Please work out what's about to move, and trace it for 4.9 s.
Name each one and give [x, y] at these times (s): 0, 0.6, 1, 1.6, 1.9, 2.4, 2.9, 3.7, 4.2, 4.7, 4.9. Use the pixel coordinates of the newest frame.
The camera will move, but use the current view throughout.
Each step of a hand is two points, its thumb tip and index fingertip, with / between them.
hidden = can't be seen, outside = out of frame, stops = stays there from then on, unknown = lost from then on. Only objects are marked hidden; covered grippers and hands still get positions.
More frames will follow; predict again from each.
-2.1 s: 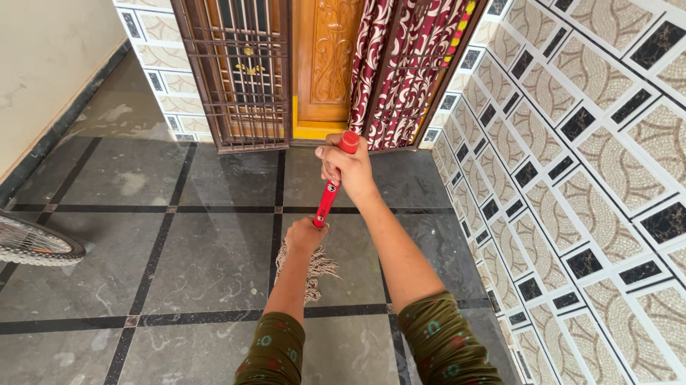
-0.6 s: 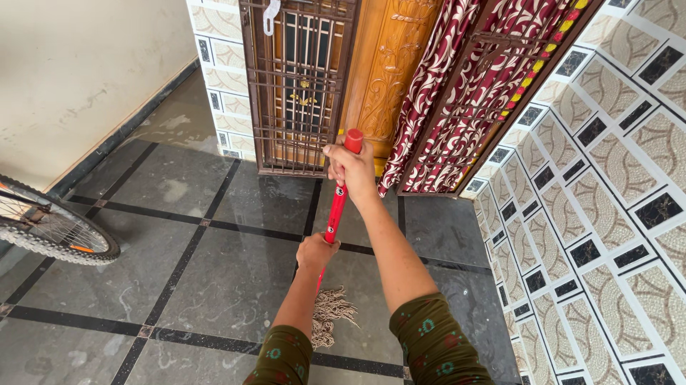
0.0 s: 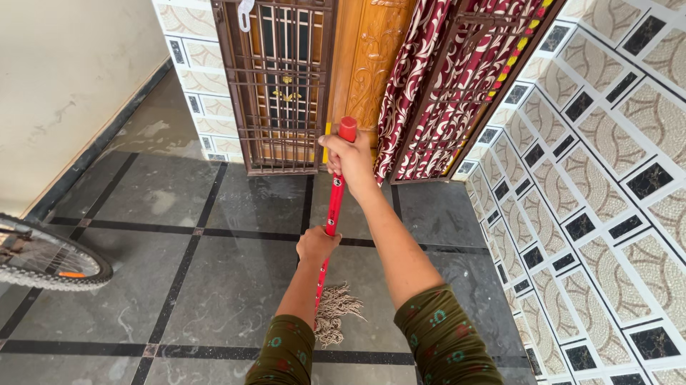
red-handled string mop: [330, 229] [322, 219] [296, 235] [304, 210] [302, 208] [295, 206] [282, 206] [290, 202] [279, 206] [274, 204] [267, 201]
left hand: [340, 237]/[331, 237] [334, 228]/[325, 227] [297, 237]/[290, 240] [315, 221]/[306, 221] [314, 221]/[307, 220] [309, 220]/[303, 218] [298, 221]/[290, 219] [304, 217]/[297, 215] [292, 219]/[288, 216] [291, 220]/[288, 217] [285, 220]/[281, 216]
right hand: [323, 139]/[337, 152] [314, 162]/[320, 165] [275, 237]/[290, 230] [303, 143]/[320, 149] [302, 137]/[321, 145] [287, 131]/[304, 140] [264, 134]/[283, 139] [281, 130]/[291, 131] [259, 168]/[273, 183] [277, 121]/[291, 144] [263, 111]/[278, 138]

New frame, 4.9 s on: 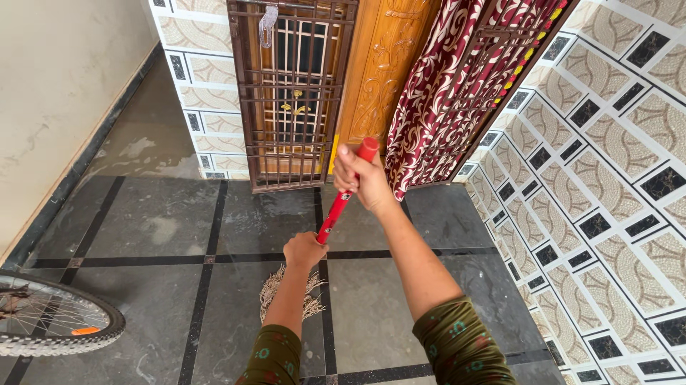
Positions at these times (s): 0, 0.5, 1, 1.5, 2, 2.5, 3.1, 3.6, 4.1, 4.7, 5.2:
red-handled string mop: [323, 235] [280, 247] [279, 242] [261, 243] [234, 251] [212, 248] [198, 239] [181, 242] [170, 236] [105, 236] [60, 263]
left hand: [326, 247]/[319, 243] [288, 251]/[276, 251] [287, 249]/[281, 245] [271, 252]/[266, 245] [249, 255]/[241, 253] [234, 252]/[227, 252] [222, 245]/[217, 245] [206, 245]/[200, 243] [199, 240]/[191, 245] [149, 234]/[146, 239] [104, 260]/[104, 260]
right hand: [344, 147]/[356, 174] [271, 234]/[279, 237] [279, 195]/[290, 203] [251, 198]/[262, 210] [218, 215]/[231, 220] [169, 183]/[204, 192] [143, 169]/[182, 177] [123, 195]/[148, 203] [135, 176]/[147, 179] [21, 172]/[34, 175] outside/[11, 267]

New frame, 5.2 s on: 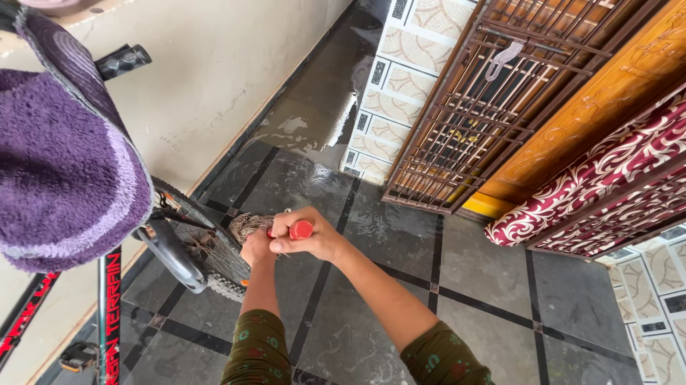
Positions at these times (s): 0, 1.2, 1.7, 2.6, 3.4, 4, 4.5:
red-handled string mop: [272, 233] [300, 281] [237, 292] [149, 309] [196, 282] [152, 315] [151, 295]
left hand: [275, 232]/[271, 230] [308, 273]/[295, 267] [255, 282]/[241, 278] [180, 279]/[178, 258] [237, 254]/[220, 252] [182, 287]/[169, 276] [180, 279]/[169, 278]
right hand: [276, 247]/[290, 245] [305, 228]/[338, 235] [214, 261]/[237, 266] [113, 357]/[136, 337] [243, 236]/[240, 238] [135, 371]/[136, 354] [139, 296]/[138, 294]

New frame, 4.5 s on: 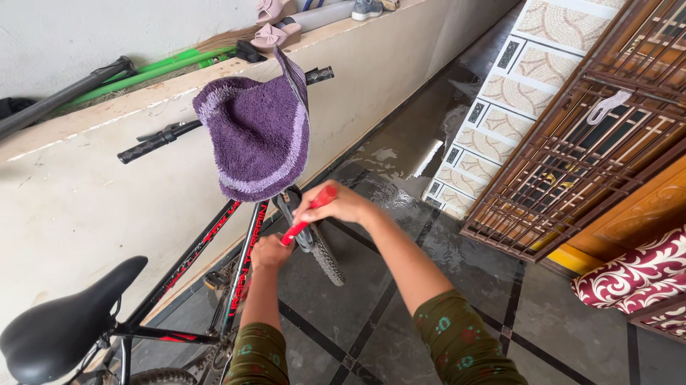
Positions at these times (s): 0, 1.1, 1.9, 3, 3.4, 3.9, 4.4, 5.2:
red-handled string mop: [286, 240] [324, 265] [345, 242] [303, 244] [320, 252] [381, 270] [395, 278] [485, 283]
left hand: [294, 242]/[284, 241] [337, 263]/[333, 252] [358, 248]/[350, 259] [314, 250]/[304, 243] [327, 257]/[318, 252] [387, 280]/[382, 284] [364, 274]/[362, 273] [481, 290]/[465, 283]
right hand: [304, 221]/[301, 221] [307, 257]/[333, 260] [332, 162]/[332, 169] [284, 219]/[304, 230] [310, 222]/[334, 236] [363, 198]/[389, 212] [385, 263]/[403, 280] [517, 228]/[522, 249]

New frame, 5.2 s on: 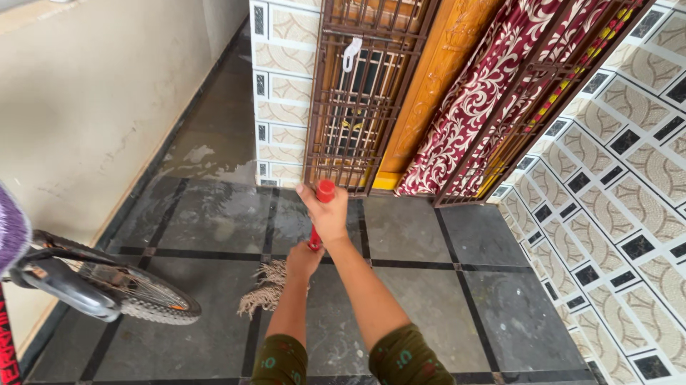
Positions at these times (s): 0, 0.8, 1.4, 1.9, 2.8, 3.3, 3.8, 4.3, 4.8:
red-handled string mop: [315, 243] [312, 226] [300, 224] [296, 228] [295, 237] [290, 235] [305, 227] [323, 238] [362, 231]
left hand: [326, 245]/[314, 246] [317, 230]/[310, 230] [310, 226]/[299, 229] [310, 230]/[300, 231] [305, 239]/[299, 241] [301, 237]/[293, 240] [310, 234]/[301, 232] [329, 238]/[320, 237] [371, 235]/[353, 245]
right hand: [299, 187]/[314, 203] [298, 157]/[312, 171] [275, 147]/[290, 165] [268, 159]/[285, 174] [260, 184]/[281, 195] [256, 183]/[274, 191] [287, 179]/[298, 187] [322, 211]/[331, 223] [371, 148]/[373, 160]

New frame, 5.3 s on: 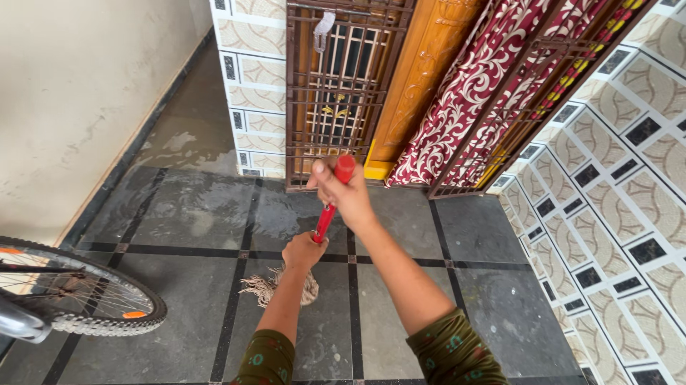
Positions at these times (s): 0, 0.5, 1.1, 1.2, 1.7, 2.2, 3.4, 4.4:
red-handled string mop: [318, 236] [322, 242] [344, 241] [344, 243] [351, 247] [375, 247] [383, 258] [376, 288]
left hand: [326, 240]/[320, 238] [333, 244]/[322, 243] [346, 245]/[340, 242] [345, 247]/[338, 242] [354, 252]/[345, 250] [373, 253]/[366, 247] [384, 263]/[376, 259] [381, 288]/[372, 282]
right hand: [318, 166]/[317, 183] [307, 211]/[320, 228] [345, 173]/[352, 192] [339, 195]/[347, 213] [342, 210]/[348, 226] [383, 176]/[385, 191] [394, 187]/[397, 201] [392, 228]/[393, 237]

